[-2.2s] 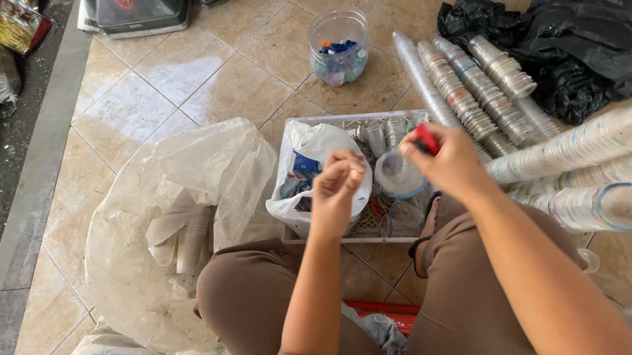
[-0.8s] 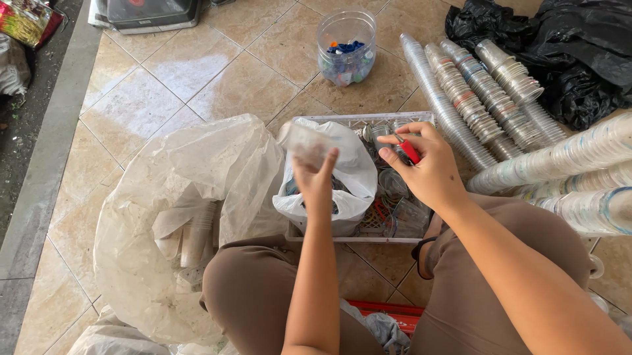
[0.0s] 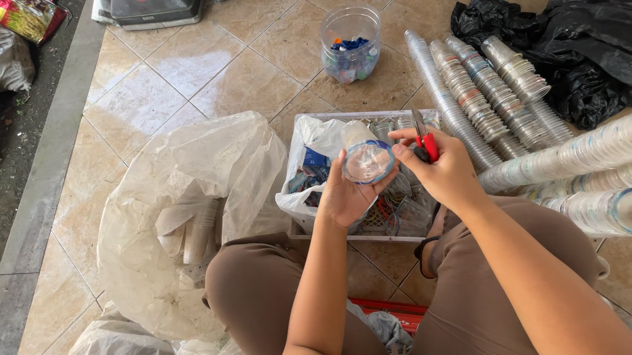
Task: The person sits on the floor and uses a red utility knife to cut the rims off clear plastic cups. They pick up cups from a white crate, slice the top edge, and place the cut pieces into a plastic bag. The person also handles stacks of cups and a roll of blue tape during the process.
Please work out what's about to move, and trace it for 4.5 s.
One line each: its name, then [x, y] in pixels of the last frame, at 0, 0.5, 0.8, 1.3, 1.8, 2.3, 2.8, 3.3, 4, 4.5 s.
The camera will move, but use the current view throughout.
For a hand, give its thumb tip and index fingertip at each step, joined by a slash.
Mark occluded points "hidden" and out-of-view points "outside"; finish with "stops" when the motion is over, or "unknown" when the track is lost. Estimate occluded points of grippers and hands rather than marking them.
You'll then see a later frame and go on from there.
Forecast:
red utility knife: [428, 145] [433, 145] [429, 151] [429, 144] [421, 154] [455, 140] [418, 166] [426, 160] [436, 158] [413, 158]
clear plastic cup with blue rim: [366, 158] [387, 160] [386, 158] [383, 157] [385, 162] [392, 154] [387, 185] [389, 188] [390, 180] [339, 164]
left hand: [336, 149]/[373, 147] [358, 148]/[377, 150] [355, 150]/[379, 148] [363, 155]/[378, 142] [371, 160]/[365, 171] [377, 167]/[350, 148] [370, 181]/[377, 162] [376, 171]/[387, 163] [380, 161]/[389, 156] [329, 155]/[330, 142]
right hand: [395, 150]/[394, 138] [398, 143]/[408, 135] [400, 141]/[410, 135] [403, 136]/[415, 132] [411, 142]/[411, 139] [428, 139]/[435, 146] [398, 164]/[398, 166] [399, 167]/[399, 171] [401, 150]/[403, 149] [384, 158]/[382, 147]

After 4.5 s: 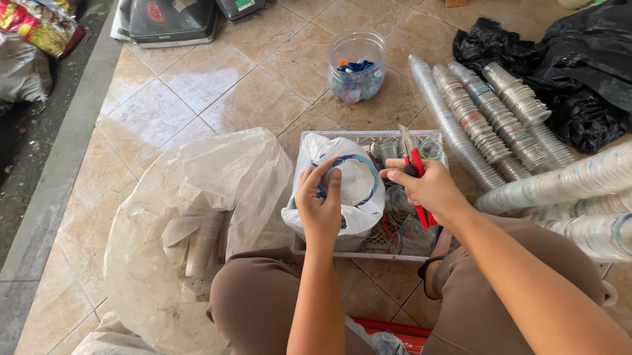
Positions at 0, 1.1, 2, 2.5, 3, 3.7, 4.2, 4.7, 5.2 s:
red utility knife: [418, 176] outside outside [583, 171] [558, 172] [546, 168] [547, 170] [512, 176] [499, 181]
clear plastic cup with blue rim: [346, 179] outside outside outside stops
clear plastic cup: hidden hidden hidden hidden hidden [404, 236] [423, 173] [449, 189] [443, 199]
left hand: [337, 170]/[339, 158] [339, 182]/[341, 160] [342, 182]/[347, 163] [410, 213]/[409, 195] [389, 254]/[386, 243] [382, 246]/[390, 232] [411, 192]/[415, 181] [438, 198]/[436, 199] [460, 216]/[440, 170]
right hand: [390, 175]/[388, 164] outside outside [564, 148]/[541, 145] [535, 141]/[537, 131] [525, 148]/[519, 126] [527, 152]/[520, 136] [468, 200]/[473, 176] [459, 197]/[465, 190]

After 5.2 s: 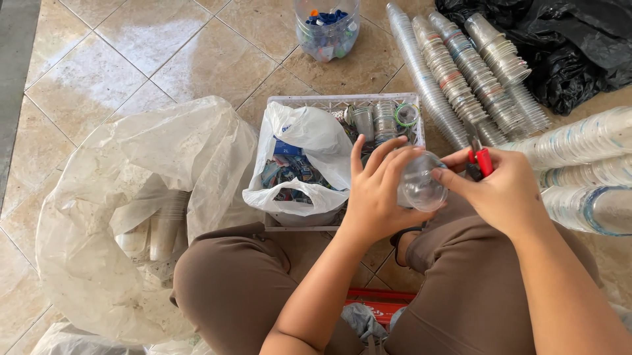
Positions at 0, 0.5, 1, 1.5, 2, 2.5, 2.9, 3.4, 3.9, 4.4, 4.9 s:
red utility knife: [482, 160] [480, 177] [478, 173] [482, 173] [487, 171] [485, 174] [468, 179] [465, 182] [467, 178] [474, 178] [467, 181]
clear plastic cup: [422, 180] [386, 179] [392, 186] [394, 187] [393, 192] [389, 197] [388, 203] [375, 206] [382, 206] [374, 208] [383, 218]
left hand: [439, 200]/[419, 151] [403, 182]/[383, 135] [406, 187]/[398, 150] [401, 191]/[399, 149] [407, 195]/[398, 154] [401, 220]/[398, 159] [396, 229]/[399, 169] [390, 232]/[386, 172] [400, 230]/[394, 167] [387, 235]/[385, 169] [386, 257]/[388, 205]
right hand: [439, 178]/[446, 169] [453, 154]/[460, 179] [456, 148]/[467, 181] [456, 151]/[467, 180] [456, 148]/[468, 176] [458, 153]/[473, 182] [434, 163]/[445, 184] [430, 172]/[445, 196] [428, 166]/[443, 194] [436, 165]/[449, 190] [425, 174]/[440, 194]

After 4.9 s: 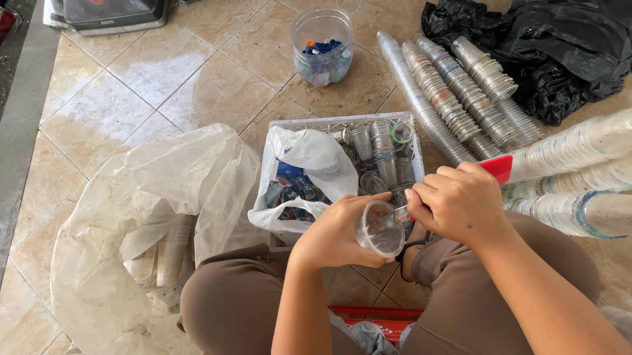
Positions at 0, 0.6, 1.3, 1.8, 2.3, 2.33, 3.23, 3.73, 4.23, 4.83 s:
red utility knife: [456, 189] [454, 191] [376, 173] [314, 179] [315, 210] [319, 210] outside outside [607, 123] [478, 165]
clear plastic cup: [379, 228] [374, 238] [335, 204] [335, 324] [237, 209] [235, 209] outside [624, 119] hidden hidden
left hand: [384, 266]/[383, 215] [374, 273]/[385, 221] [355, 238]/[319, 159] [317, 263]/[297, 157] [257, 206]/[166, 196] [246, 201]/[166, 194] [306, 194]/[333, 179] [272, 196]/[290, 173] [290, 179]/[297, 161] [390, 248]/[381, 238]
right hand: [416, 185]/[432, 203] [414, 188]/[429, 204] [340, 177]/[357, 186] [295, 184]/[312, 194] [295, 167]/[285, 189] [296, 170]/[286, 193] outside outside unknown

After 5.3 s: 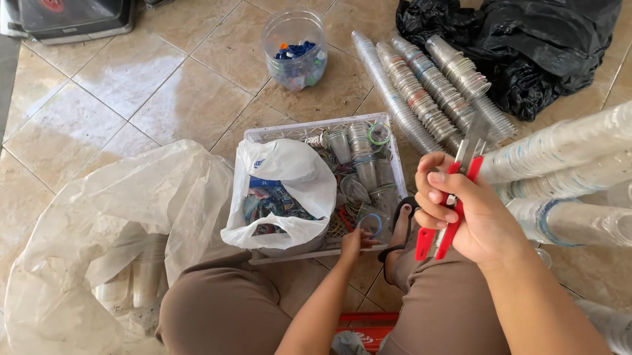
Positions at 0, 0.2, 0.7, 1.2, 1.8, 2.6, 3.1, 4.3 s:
red utility knife: [454, 197] [491, 197] [408, 200] [392, 205] [386, 211] [373, 229] [366, 250] [371, 248]
clear plastic cup with blue rim: [372, 223] [373, 220] outside [288, 330] [281, 328] [220, 297] [192, 321] [208, 314]
left hand: [360, 231]/[371, 234] [368, 222]/[368, 227] [332, 245]/[336, 257] [318, 246]/[316, 230] [342, 224]/[343, 219] [295, 203]/[299, 205] [288, 207]/[296, 213] [294, 208]/[306, 207]
right hand: [435, 180]/[427, 167] [464, 186]/[462, 167] [375, 222]/[375, 216] [361, 222]/[355, 217] [355, 222]/[353, 221] [346, 207]/[360, 235] [344, 206]/[344, 223] [345, 204]/[345, 217]

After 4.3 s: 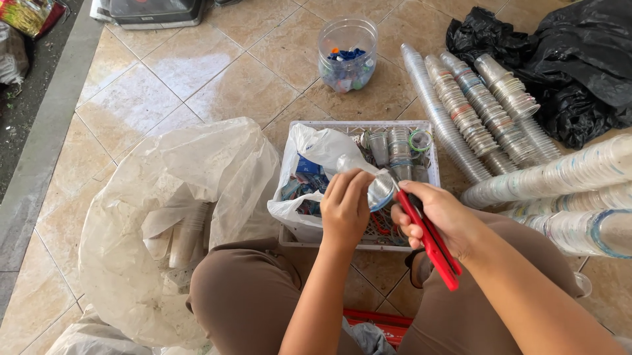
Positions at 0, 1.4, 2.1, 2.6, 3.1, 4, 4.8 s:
red utility knife: [422, 229] [426, 208] [440, 205] [433, 222] [428, 236] [425, 240] [426, 242]
clear plastic cup with blue rim: [367, 180] [366, 169] [397, 207] [386, 209] [366, 184] [357, 186] [360, 186]
left hand: [361, 174]/[372, 175] [360, 176]/[368, 177] [392, 190]/[390, 183] [377, 186]/[382, 186] [353, 177]/[362, 175] [352, 187]/[371, 185] [356, 185]/[373, 183]
right hand: [401, 183]/[397, 198] [405, 185]/[406, 186] [414, 196]/[413, 191] [426, 185]/[414, 187] [414, 198]/[402, 204] [407, 199]/[392, 203] [406, 197]/[390, 198]

